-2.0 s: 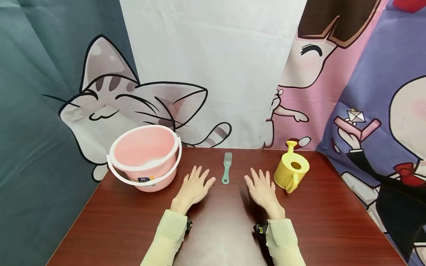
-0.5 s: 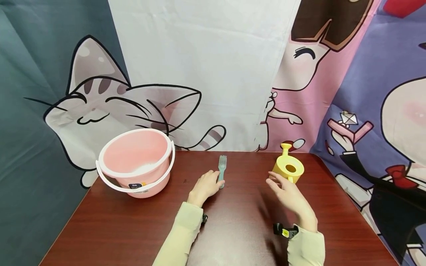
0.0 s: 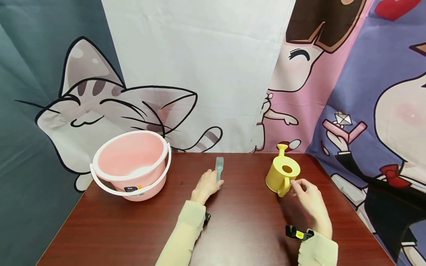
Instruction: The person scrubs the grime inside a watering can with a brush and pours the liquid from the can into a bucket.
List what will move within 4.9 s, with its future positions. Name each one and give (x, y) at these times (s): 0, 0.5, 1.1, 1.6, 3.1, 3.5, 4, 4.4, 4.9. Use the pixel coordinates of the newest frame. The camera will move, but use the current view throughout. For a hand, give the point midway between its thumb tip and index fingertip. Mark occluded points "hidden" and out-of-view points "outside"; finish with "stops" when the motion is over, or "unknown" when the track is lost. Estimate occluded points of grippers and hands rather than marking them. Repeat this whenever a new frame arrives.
teal cleaning brush: (219, 171) (219, 172) (219, 172) (220, 173) (220, 168) (217, 167) (217, 165) (219, 165) (227, 167)
yellow watering can: (282, 174) (282, 174) (282, 174) (282, 174) (281, 172) (280, 173) (273, 171) (266, 170) (258, 169)
left hand: (220, 178) (219, 178) (218, 179) (217, 183) (217, 175) (214, 174) (210, 174) (210, 173) (215, 174)
right hand: (292, 184) (290, 190) (288, 193) (284, 191) (284, 183) (285, 183) (278, 180) (272, 181) (263, 180)

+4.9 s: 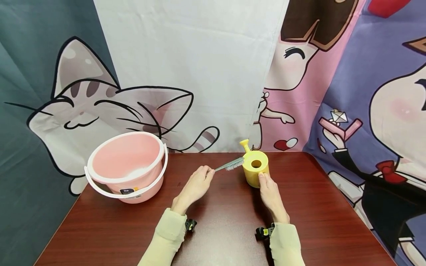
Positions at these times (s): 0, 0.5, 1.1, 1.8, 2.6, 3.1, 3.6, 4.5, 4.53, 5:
yellow watering can: (256, 168) (248, 168) (243, 169) (239, 169) (238, 170) (239, 169) (234, 171) stops
left hand: (213, 174) (213, 174) (211, 174) (210, 173) (213, 174) (220, 172) (222, 176) stops
right hand: (261, 179) (251, 180) (245, 182) (242, 184) (241, 185) (240, 186) (234, 187) stops

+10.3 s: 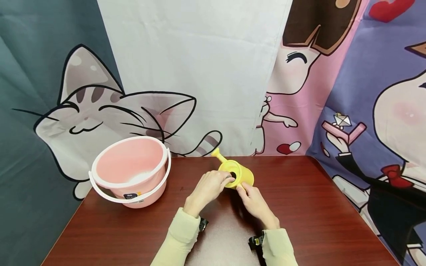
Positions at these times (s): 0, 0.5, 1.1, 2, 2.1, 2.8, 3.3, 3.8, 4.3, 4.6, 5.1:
left hand: (230, 183) (231, 184) (228, 178) (231, 181) (230, 181) (227, 176) (227, 178) (229, 182) (227, 180) stops

